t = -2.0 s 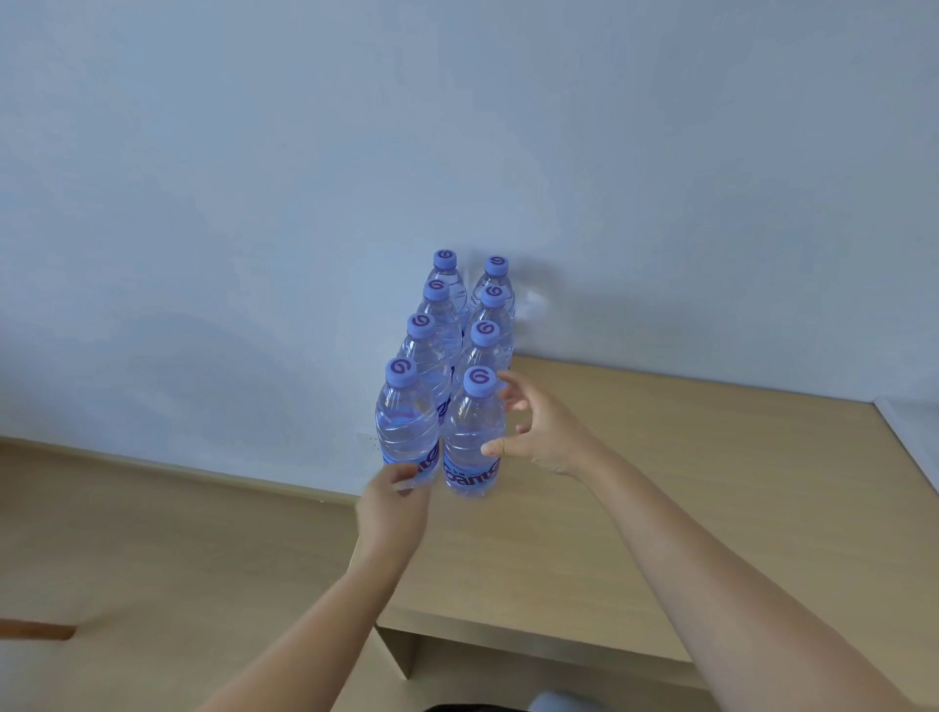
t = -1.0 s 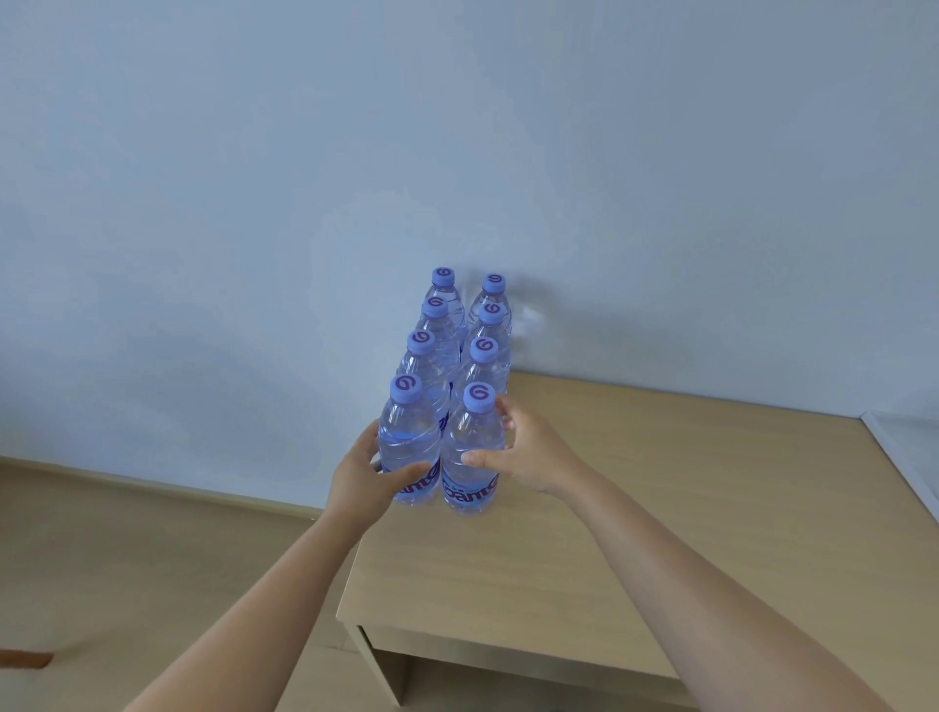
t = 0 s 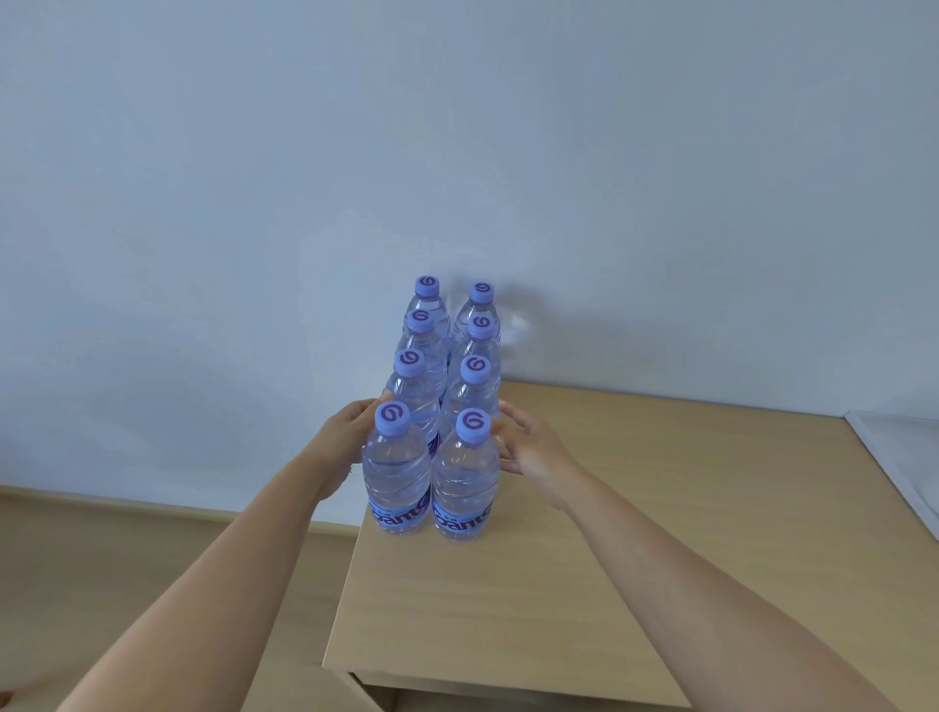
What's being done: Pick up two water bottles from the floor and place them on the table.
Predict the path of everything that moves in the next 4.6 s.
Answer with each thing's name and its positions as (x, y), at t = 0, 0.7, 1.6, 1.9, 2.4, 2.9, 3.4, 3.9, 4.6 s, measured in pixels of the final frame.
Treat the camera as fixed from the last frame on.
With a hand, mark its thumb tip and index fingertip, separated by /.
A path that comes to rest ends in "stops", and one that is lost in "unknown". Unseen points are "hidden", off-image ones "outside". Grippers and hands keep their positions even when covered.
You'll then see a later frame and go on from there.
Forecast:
left hand: (389, 395)/(396, 407) (383, 526)/(383, 549) outside outside outside outside outside outside outside
right hand: (475, 415)/(489, 398) (516, 478)/(516, 475) outside outside outside outside outside outside outside

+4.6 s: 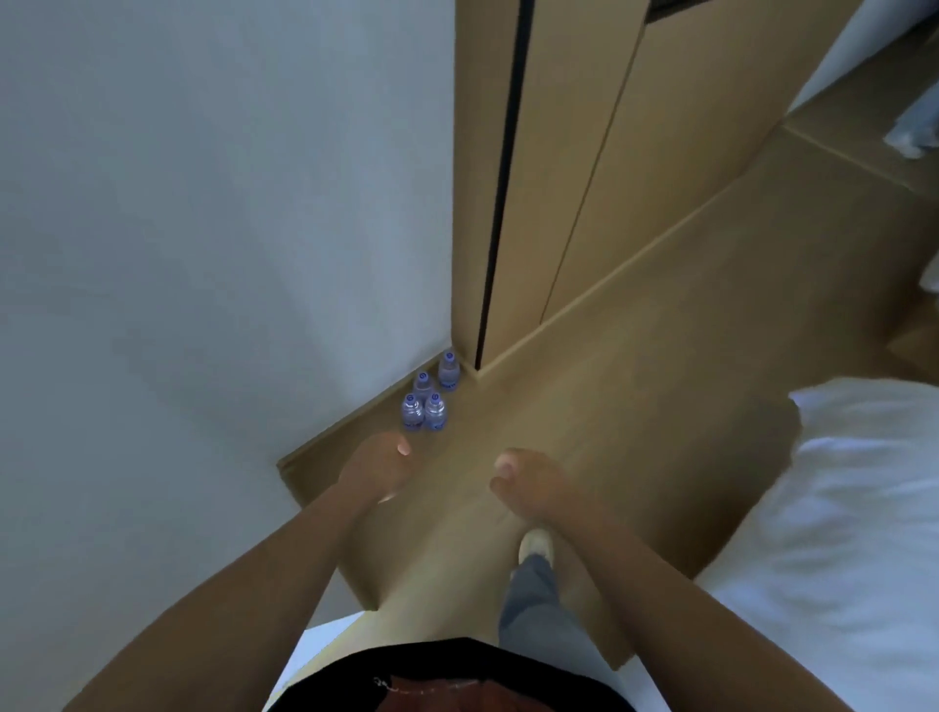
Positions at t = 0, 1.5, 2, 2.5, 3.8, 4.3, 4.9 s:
clear water bottle with purple cap: (412, 410) (412, 410) (412, 410) (412, 409) (413, 494) outside outside
clear water bottle with purple cap: (434, 411) (434, 411) (434, 411) (434, 410) (430, 448) (448, 687) outside
left hand: (407, 460)/(406, 452) (418, 427)/(403, 423) (418, 422)/(392, 409) (423, 415)/(407, 404) (434, 471)/(405, 497) outside outside
right hand: (493, 476)/(498, 468) (454, 416)/(452, 403) (437, 416)/(431, 394) (437, 418)/(427, 400) (450, 458)/(427, 449) (466, 705)/(428, 696) outside

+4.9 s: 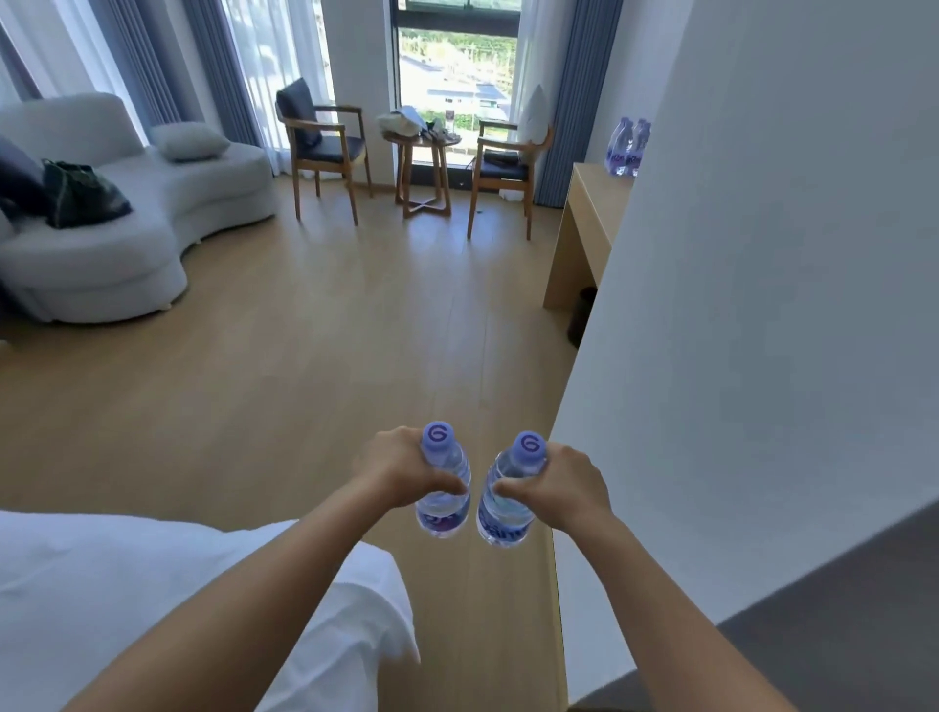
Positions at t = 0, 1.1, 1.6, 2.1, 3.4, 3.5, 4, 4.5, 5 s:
clear water bottle with purple cap: (442, 482) (456, 223) (479, 177) (531, 158) (623, 155) stops
clear water bottle with purple cap: (511, 492) (496, 238) (503, 193) (551, 174) (641, 175) stops
left hand: (467, 485)/(434, 472) (471, 223)/(449, 218) (489, 179)/(474, 174) (541, 159)/(528, 155) (626, 155)/(624, 152) (626, 155)/(625, 153) (622, 157)/(637, 154) (608, 184)/(618, 182) (607, 186)/(615, 183)
right hand: (495, 483)/(518, 477) (488, 225)/(506, 230) (497, 180)/(513, 184) (546, 160)/(557, 166) (638, 157)/(644, 163) (639, 158)/(644, 164) (631, 156)/(633, 166) (618, 154)/(637, 154) (620, 153)/(635, 156)

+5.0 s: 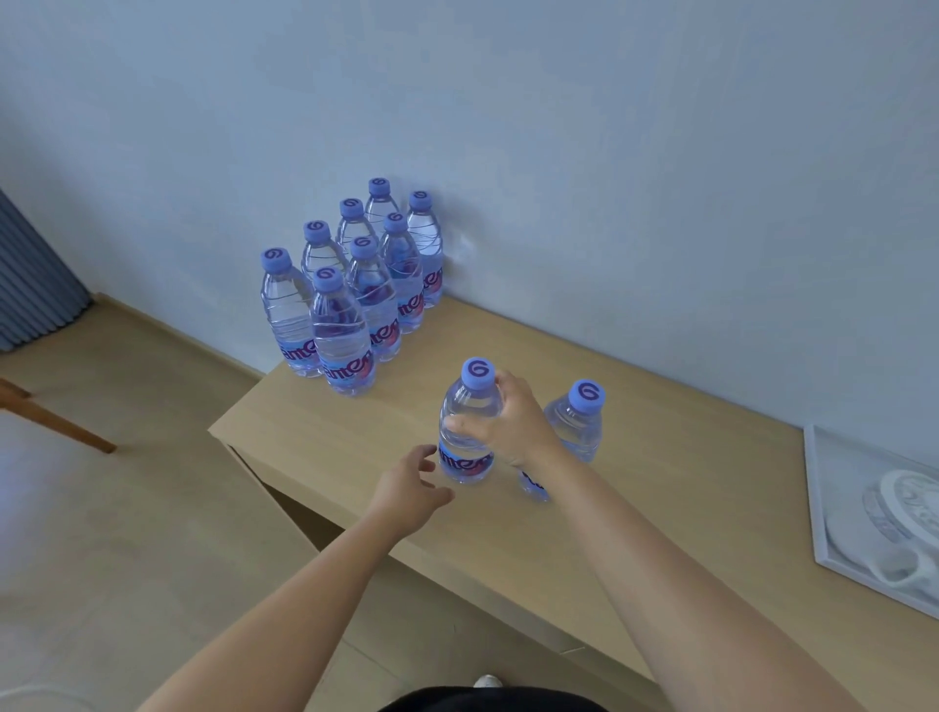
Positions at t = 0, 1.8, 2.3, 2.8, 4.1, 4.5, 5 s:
clear water bottle with purple cap: (469, 423) (470, 275) (466, 269) (464, 268) stops
clear water bottle with purple cap: (569, 433) (569, 433) (569, 433) (569, 433) (562, 440) (547, 436) (532, 415)
left hand: (452, 488)/(434, 442) (456, 340)/(457, 324) unknown
right hand: (444, 418)/(468, 384) (447, 256)/(477, 249) (442, 255)/(477, 243) (438, 251)/(472, 242) (524, 433)/(575, 404) (525, 444)/(555, 399) (509, 419)/(539, 380)

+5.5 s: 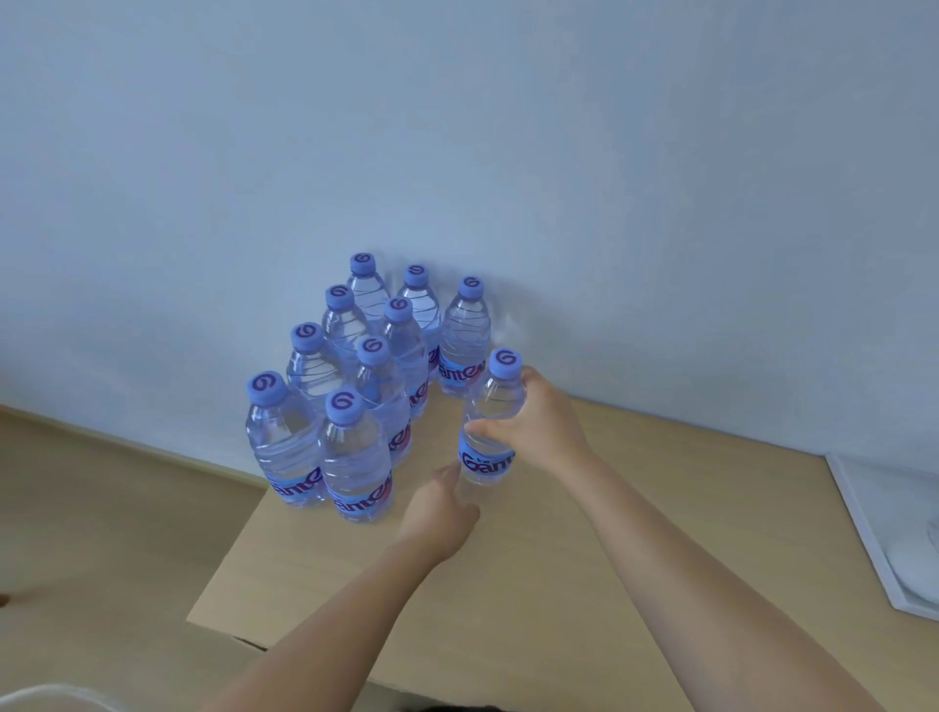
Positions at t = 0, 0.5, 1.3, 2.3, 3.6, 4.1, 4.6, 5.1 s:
clear water bottle with purple cap: (491, 418) (459, 373) (450, 370) (458, 380) hidden hidden hidden hidden
left hand: (468, 504)/(460, 453) (460, 466)/(444, 420) (455, 456)/(432, 421) (632, 589)/(637, 542) outside outside outside outside
right hand: (463, 425)/(492, 384) (430, 371)/(468, 345) (419, 368)/(469, 343) (748, 670)/(744, 647) unknown

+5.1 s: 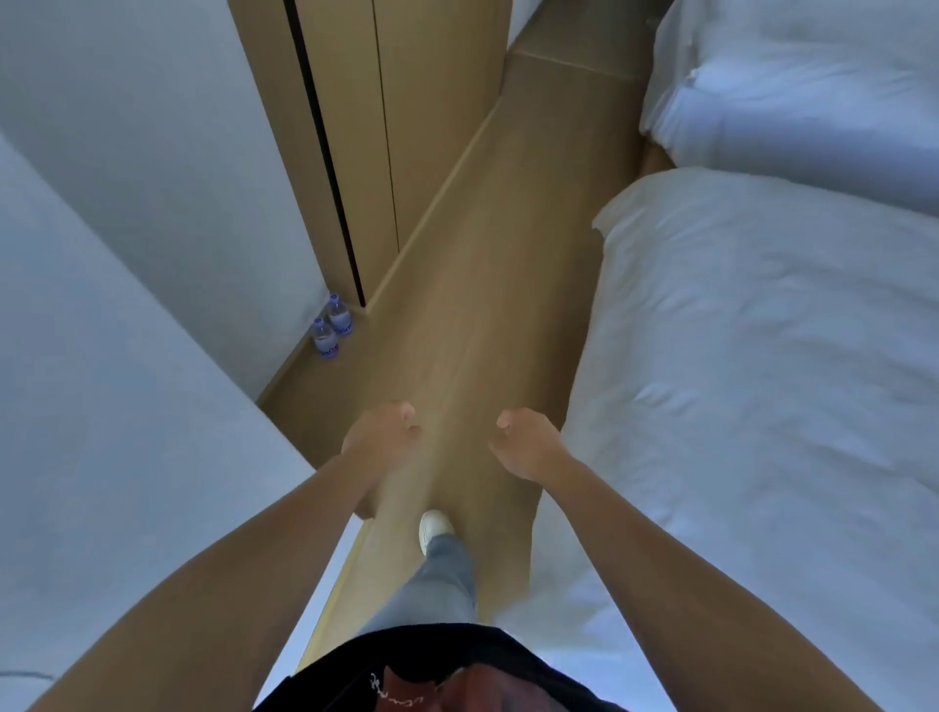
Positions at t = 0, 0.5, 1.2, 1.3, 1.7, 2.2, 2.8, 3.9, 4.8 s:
clear water bottle with purple cap: (324, 338) (324, 338) (324, 338) (324, 338) (324, 338) (324, 338) (324, 338) (327, 333) (331, 316)
clear water bottle with purple cap: (339, 316) (339, 316) (339, 316) (339, 316) (339, 316) (339, 316) (339, 316) (337, 315) (342, 282)
left hand: (409, 422)/(408, 424) (368, 312)/(363, 309) (367, 245)/(358, 251) (365, 244)/(355, 249) (337, 246)/(327, 255) (337, 279)/(326, 287) (332, 315)/(310, 325) (337, 332)/(319, 334) (340, 305)/(320, 321)
right hand: (498, 432)/(499, 420) (440, 297)/(444, 294) (414, 209)/(411, 212) (405, 206)/(401, 209) (372, 208)/(363, 206) (357, 229)/(347, 229) (351, 287)/(339, 281) (343, 322)/(331, 314) (352, 287)/(334, 283)

